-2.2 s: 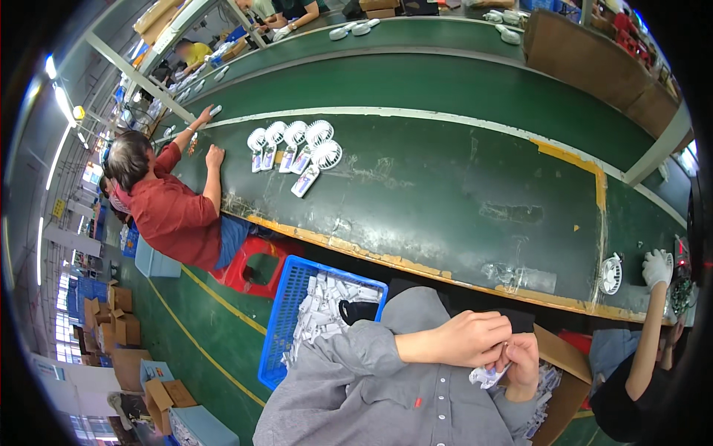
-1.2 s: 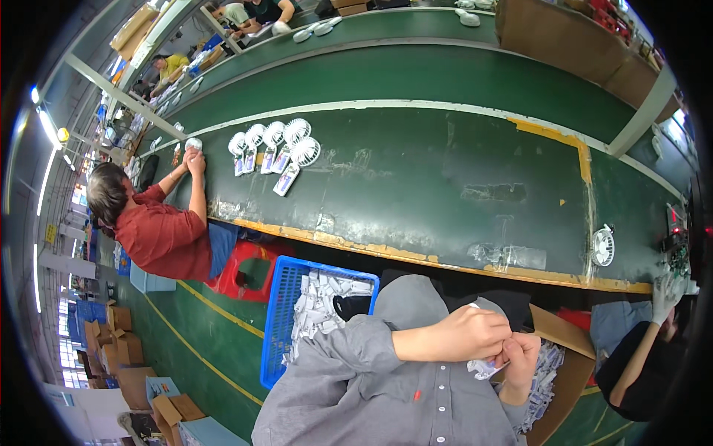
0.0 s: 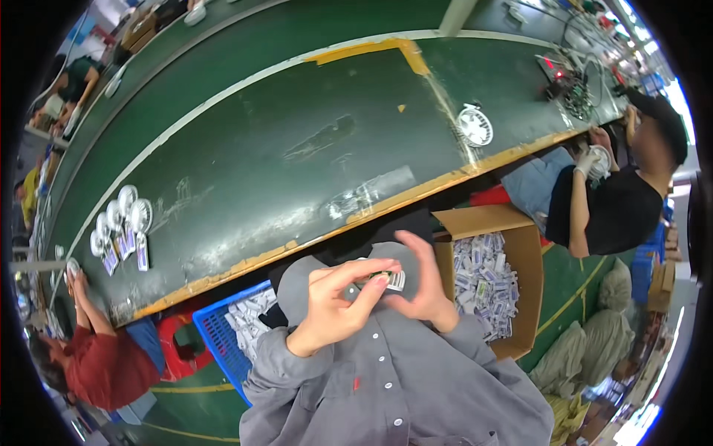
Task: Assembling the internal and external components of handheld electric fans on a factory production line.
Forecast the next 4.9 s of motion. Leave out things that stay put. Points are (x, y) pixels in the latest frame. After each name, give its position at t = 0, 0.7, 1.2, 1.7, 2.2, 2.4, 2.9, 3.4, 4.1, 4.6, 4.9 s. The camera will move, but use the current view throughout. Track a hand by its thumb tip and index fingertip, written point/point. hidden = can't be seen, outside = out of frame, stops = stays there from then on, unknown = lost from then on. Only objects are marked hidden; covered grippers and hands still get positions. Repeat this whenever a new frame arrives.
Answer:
white fan head: (392, 281) (479, 115) (493, 102) (499, 105) (499, 105) (499, 105) (499, 105) (499, 105) hidden hidden hidden
white fan head: (140, 215) (143, 218) (262, 151) (286, 178) (327, 224) (333, 235) (351, 261) (419, 227) (474, 109) (499, 103) (511, 110)
white fan handle shell with purple battery: (143, 252) (140, 245) (254, 187) (314, 223) (410, 276) (409, 293) (469, 313) hidden hidden hidden hidden
white fan head: (127, 200) (127, 200) (127, 200) (127, 200) (127, 200) (127, 200) (127, 200) (127, 200) (195, 174) (217, 170) (216, 157)
white fan handle shell with purple battery: (74, 292) (74, 292) (74, 292) (74, 292) (74, 292) (74, 292) (74, 292) (74, 292) (166, 243) (209, 220) (273, 189)
left hand: (381, 277)/(389, 262) (158, 237)/(138, 240) (270, 181)/(256, 176) (390, 204)/(373, 201) (374, 252)/(384, 226) (379, 254)/(386, 238) (296, 237)/(297, 228) (421, 262)/(435, 254) (224, 172)/(194, 154) (221, 177)/(197, 155) (199, 149)/(204, 132)
right hand: (389, 294)/(405, 237) (496, 107)/(490, 109) (485, 104)/(496, 108) (378, 216)/(375, 211) (400, 235)/(398, 253) (398, 252)/(396, 267) (486, 308)/(475, 312) (402, 272)/(432, 223) (474, 108)/(487, 110) (494, 102)/(489, 104) (537, 120)/(511, 103)

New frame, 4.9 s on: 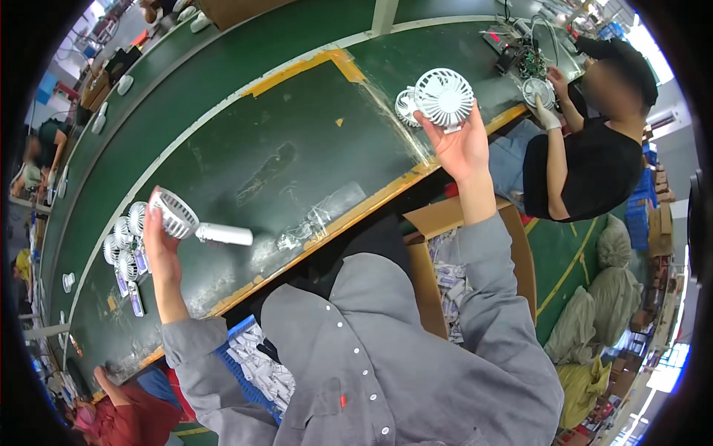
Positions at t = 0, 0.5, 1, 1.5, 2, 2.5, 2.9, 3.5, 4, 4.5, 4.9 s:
white fan head: (443, 97) (420, 100) (415, 104) (415, 104) (415, 104) (415, 104) (415, 104) (415, 104) (415, 104) (415, 104) hidden
white fan head: (174, 213) (144, 214) (341, 236) (266, 270) (257, 301) (279, 290) (304, 279) (264, 270) (377, 186) (448, 77) hidden
white fan handle shell with purple battery: (225, 234) (211, 199) (280, 243) (340, 277) (354, 306) (367, 320) (360, 320) hidden hidden hidden hidden
left hand: (155, 212)/(158, 193) (137, 257)/(106, 206) (338, 296)/(312, 233) (278, 271)/(223, 243) (333, 294)/(330, 280) (339, 303)/(343, 293) (303, 294)/(305, 285) (212, 272)/(199, 258) (206, 244)/(176, 230) (129, 276)/(112, 290) (159, 237)/(128, 248)
right hand: (475, 99)/(444, 89) (418, 112)/(436, 96) (344, 219)/(356, 158) (350, 257)/(329, 218) (370, 280)/(357, 264) (362, 296)/(375, 275) (367, 325)/(391, 305) (428, 257)/(424, 250) (418, 185)/(391, 170) (447, 85)/(453, 78) (427, 102)/(439, 81)

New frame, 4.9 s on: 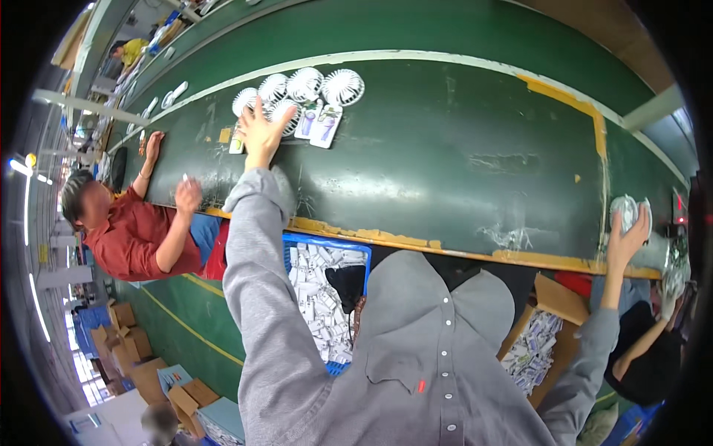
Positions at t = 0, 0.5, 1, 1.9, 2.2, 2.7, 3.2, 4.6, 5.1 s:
white fan head: (343, 88) (343, 88) (443, 97) (481, 86) (506, 122) (485, 323) hidden (302, 329) (428, 384)
white fan handle shell with purple battery: (326, 126) (326, 126) (418, 150) (491, 144) (529, 209) (562, 319) (508, 425) (440, 415) hidden
left hand: (292, 111)/(253, 98) (367, 110)/(318, 78) (387, 114)/(355, 73) (385, 120)/(400, 87) (374, 129)/(373, 86) (319, 172)/(256, 84) (497, 318)/(537, 308) (346, 207)/(352, 197) (469, 317)/(489, 324)
right hand: (621, 211)/(643, 204) (408, 192)/(432, 147) (459, 186)/(465, 176) (502, 146)/(509, 135) (579, 219)/(556, 190) (594, 327)/(575, 280) (574, 360)/(538, 370) (533, 354)/(534, 353) (477, 341)/(530, 319)

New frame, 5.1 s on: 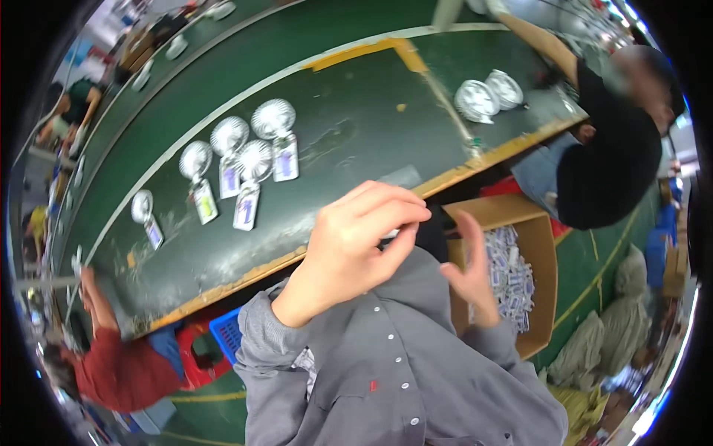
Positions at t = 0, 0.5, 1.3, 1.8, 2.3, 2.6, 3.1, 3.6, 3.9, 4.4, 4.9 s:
white fan head: (392, 233) (490, 140) (484, 98) hidden hidden hidden hidden hidden hidden hidden hidden
white fan head: (273, 119) (273, 119) (372, 107) (367, 133) hidden hidden hidden (408, 284) (410, 315) (441, 258) (500, 182)
white fan handle shell with purple battery: (285, 157) (285, 157) (362, 154) (420, 237) (445, 281) (443, 289) (461, 316) (493, 328) hidden hidden hidden
left hand: (404, 221)/(416, 211) (302, 141)/(271, 115) (376, 133)/(346, 79) (376, 164)/(336, 119) (404, 254)/(412, 218) (394, 244)/(401, 224) (423, 291)/(423, 284) (459, 314)/(463, 312) (416, 252)/(415, 243) (452, 231)/(452, 216) (262, 157)/(228, 134)
right hand: (443, 261)/(467, 218) (502, 126)/(503, 123) (400, 184)/(411, 154) (413, 202)/(406, 212) (405, 235)/(414, 258) (406, 255)/(422, 255) (434, 298)/(428, 304) (480, 314)/(480, 312) (535, 328)/(527, 327) (424, 280)/(446, 220) (547, 178)/(473, 142)

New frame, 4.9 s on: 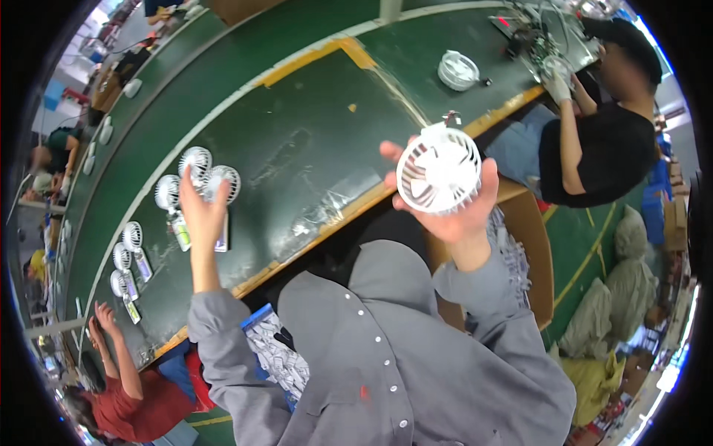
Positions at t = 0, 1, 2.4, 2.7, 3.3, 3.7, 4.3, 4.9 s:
white fan head: (439, 172) (475, 75) hidden hidden hidden hidden hidden hidden
white fan head: (223, 184) (220, 177) hidden hidden (332, 267) (287, 236) (366, 269) (475, 64)
white fan handle shell with purple battery: (222, 232) (315, 164) (472, 257) (477, 266) (458, 368) (505, 280) hidden hidden
left hand: (223, 182)/(190, 165) (253, 213)/(197, 144) (374, 298)/(352, 271) (352, 282)/(352, 259) (313, 292)/(306, 276) (310, 261)/(298, 229) (350, 249)/(341, 206) (229, 196)/(205, 189)
right hand: (499, 157)/(411, 134) (472, 84)/(475, 67) (457, 324)/(433, 254) (451, 344)/(426, 259) (396, 344)/(399, 342) (486, 249)/(485, 262) (371, 253)/(367, 253) (504, 54)/(503, 59)

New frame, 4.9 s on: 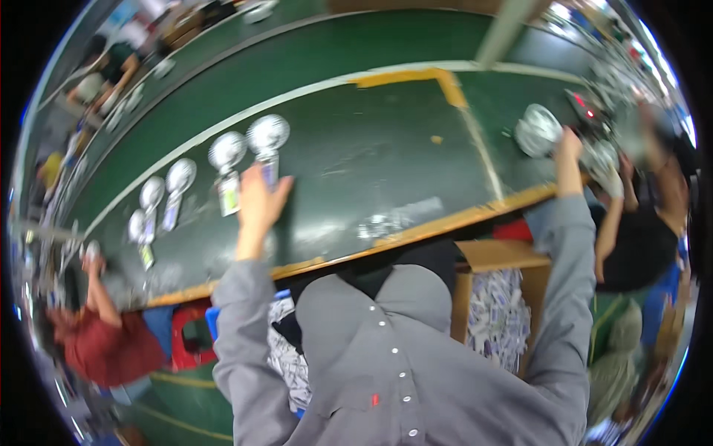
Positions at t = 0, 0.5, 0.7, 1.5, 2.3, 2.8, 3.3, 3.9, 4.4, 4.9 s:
white fan head: (543, 126) (528, 132) (528, 132) (528, 132) (528, 132) (528, 132) (528, 132) (528, 132) hidden hidden
white fan head: (267, 134) (316, 147) (410, 149) (414, 275) (427, 241) (349, 240) (356, 305) (420, 280) (425, 239) (491, 178)
white fan handle shell with purple battery: (269, 171) (354, 165) (421, 222) (449, 251) (478, 254) (432, 289) hidden hidden hidden hidden
left hand: (284, 177)/(261, 161) (356, 186)/(342, 158) (417, 253)/(407, 213) (441, 284)/(426, 229) (424, 278)/(427, 244) (392, 273)/(407, 257) (351, 250)/(354, 242) (388, 230)/(394, 194) (339, 232)/(339, 192) (215, 177)/(215, 179)
right hand: (569, 124)/(566, 128) (446, 181)/(436, 162) (412, 225)/(407, 200) (459, 242)/(427, 218) (514, 234)/(453, 225) (425, 268)/(421, 265) (503, 334)/(489, 346) (432, 302)/(459, 242) (403, 286)/(434, 212) (500, 174)/(492, 181)

